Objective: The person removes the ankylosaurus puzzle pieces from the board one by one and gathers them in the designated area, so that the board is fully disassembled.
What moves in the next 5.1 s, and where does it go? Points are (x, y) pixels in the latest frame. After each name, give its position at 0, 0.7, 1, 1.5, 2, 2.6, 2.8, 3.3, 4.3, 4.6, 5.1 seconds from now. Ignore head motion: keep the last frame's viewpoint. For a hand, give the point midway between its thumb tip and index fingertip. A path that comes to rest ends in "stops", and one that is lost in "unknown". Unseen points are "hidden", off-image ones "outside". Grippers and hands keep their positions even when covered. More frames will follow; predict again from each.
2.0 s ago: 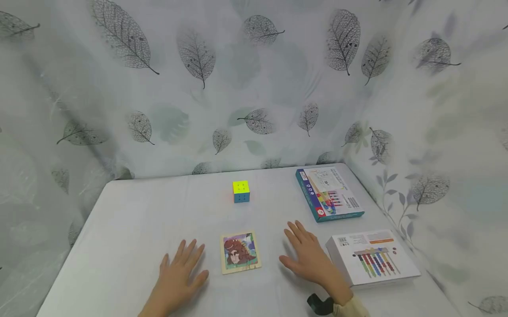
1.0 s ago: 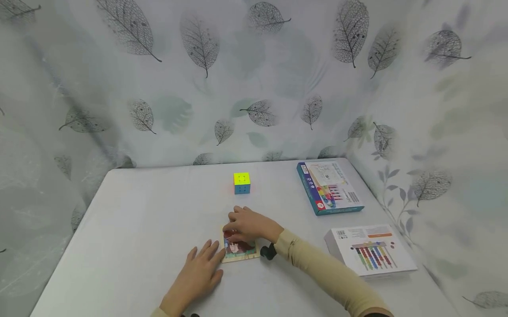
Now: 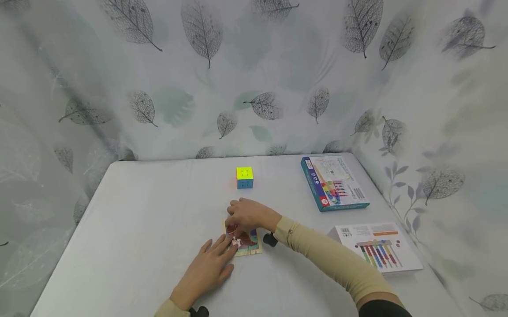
pink and brown jigsaw corner piece: (231, 229) (231, 229) (230, 229) (231, 225) (257, 208) (266, 217) (264, 217) (264, 220) hidden hidden hidden
right hand: (234, 233) (233, 232) (233, 229) (232, 224) (257, 207) (264, 212) (263, 212) (253, 214) (240, 231) stops

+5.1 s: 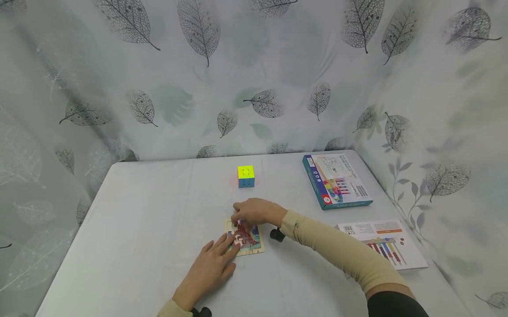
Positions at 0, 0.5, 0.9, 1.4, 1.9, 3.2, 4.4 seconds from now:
brown and purple jigsaw edge piece: (240, 225) (241, 225) (241, 225) (241, 226) (240, 224) (242, 222) (280, 210)
right hand: (242, 229) (242, 230) (243, 229) (242, 229) (238, 225) (243, 221) (278, 208)

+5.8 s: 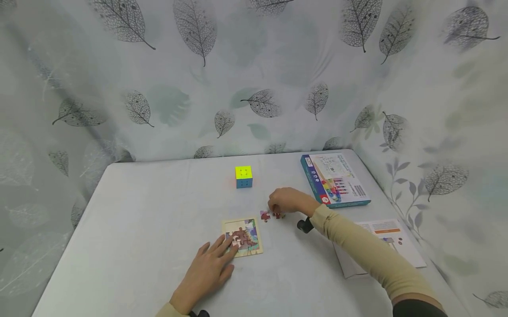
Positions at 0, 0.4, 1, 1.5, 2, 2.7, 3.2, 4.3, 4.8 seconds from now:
right hand: (276, 213) (277, 214) (278, 215) (273, 213) (256, 220) (250, 226) stops

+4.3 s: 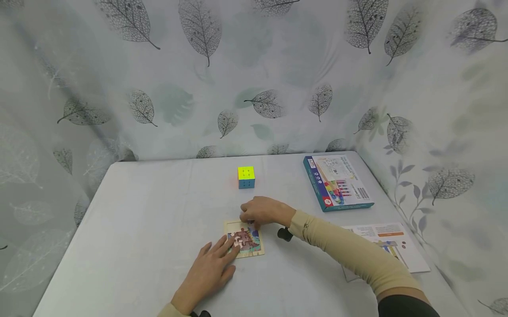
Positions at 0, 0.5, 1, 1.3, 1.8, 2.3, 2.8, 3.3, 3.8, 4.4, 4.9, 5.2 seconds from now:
lilac and green jigsaw corner piece: (251, 225) (250, 225) (253, 225) (256, 223) (281, 217) (299, 215) (299, 215) (296, 215) stops
right hand: (253, 228) (253, 227) (255, 225) (258, 223) (282, 214) (299, 211) (299, 211) (294, 212) stops

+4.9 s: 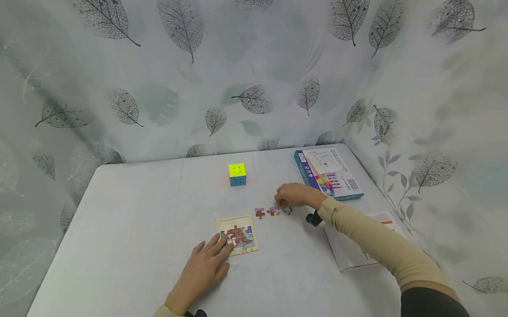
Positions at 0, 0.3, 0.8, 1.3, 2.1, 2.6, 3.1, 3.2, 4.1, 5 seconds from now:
right hand: (284, 207) (283, 207) (283, 207) (269, 209) (237, 227) (229, 233) (230, 236) stops

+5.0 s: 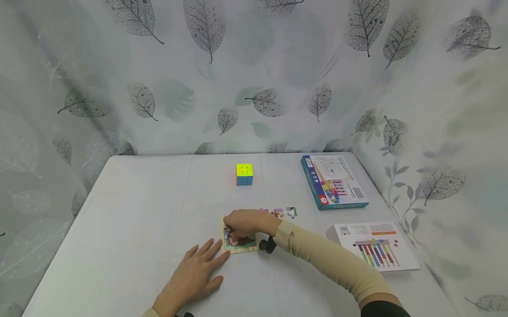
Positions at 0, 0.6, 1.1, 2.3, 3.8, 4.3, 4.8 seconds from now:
dark blue and brown jigsaw edge piece: (227, 232) (227, 233) (227, 233) (255, 219) (265, 226) stops
right hand: (232, 236) (230, 233) (230, 234) (255, 221) (264, 224) stops

